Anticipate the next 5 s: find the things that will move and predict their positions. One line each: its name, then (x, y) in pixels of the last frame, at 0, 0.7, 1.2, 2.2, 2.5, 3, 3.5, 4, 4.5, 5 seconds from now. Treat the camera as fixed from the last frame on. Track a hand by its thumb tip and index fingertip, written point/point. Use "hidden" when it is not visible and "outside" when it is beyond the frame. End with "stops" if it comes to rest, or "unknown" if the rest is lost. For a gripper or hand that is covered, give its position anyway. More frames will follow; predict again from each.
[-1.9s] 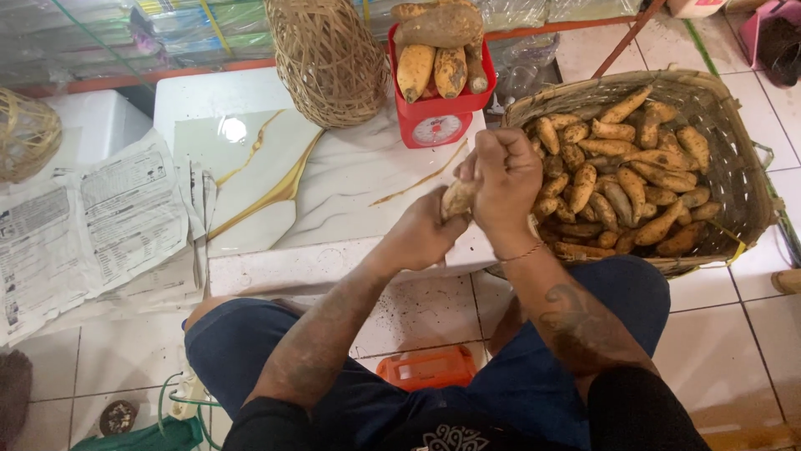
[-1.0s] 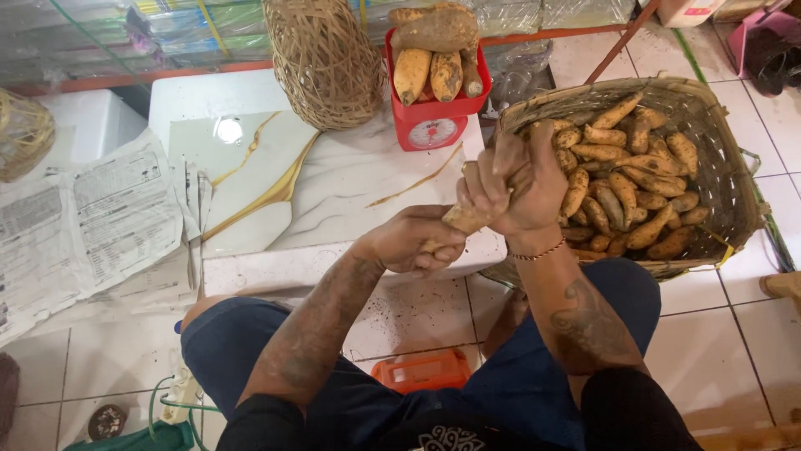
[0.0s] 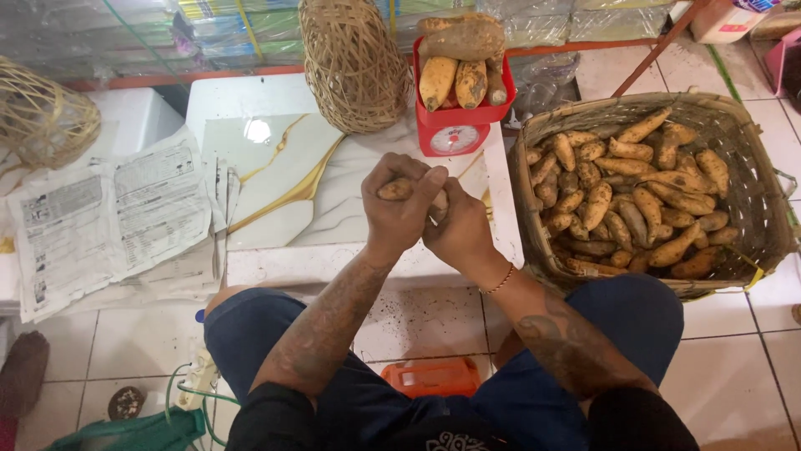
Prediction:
tan sweet potato: (421, 193) (440, 188) (447, 175) (439, 206) (429, 209) (436, 196) (442, 192) (473, 188) (483, 190) (480, 200)
left hand: (446, 173)/(425, 178) (462, 172)/(453, 172) (467, 173)/(453, 170) (462, 202)/(459, 210) (456, 200)/(447, 217) (432, 161)/(445, 179) (454, 163)/(453, 171) (468, 194)/(468, 189) (460, 186)/(475, 207) (449, 182)/(487, 197)
right hand: (425, 211)/(435, 195) (428, 205)/(436, 192) (427, 195)/(434, 177) (409, 246)/(429, 242) (419, 257)/(424, 256) (429, 224)/(437, 187) (424, 214)/(428, 186) (471, 175)/(464, 166) (483, 162)/(493, 142) (504, 170)/(495, 159)

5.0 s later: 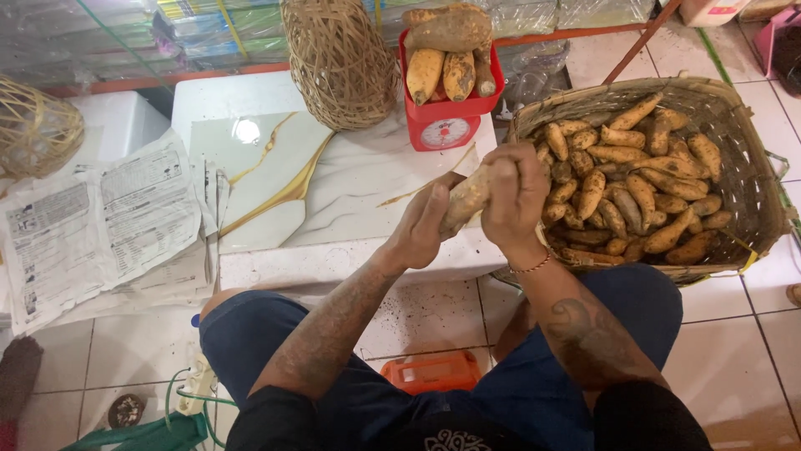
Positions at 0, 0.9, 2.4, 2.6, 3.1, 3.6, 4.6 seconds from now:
tan sweet potato: (471, 195) (478, 182) (477, 206) (484, 218) (483, 214) (484, 210) (481, 203)
left hand: (438, 178)/(478, 191) (474, 228)/(470, 223) (487, 242)/(477, 234) (489, 242)/(489, 239) (477, 241)/(481, 238) (481, 248)/(475, 253) (490, 235)/(486, 227)
right hand: (493, 164)/(484, 153) (463, 170)/(469, 136) (478, 157)/(478, 164) (502, 171)/(491, 169) (498, 154)/(482, 178) (469, 202)/(478, 193) (481, 152)/(480, 156)

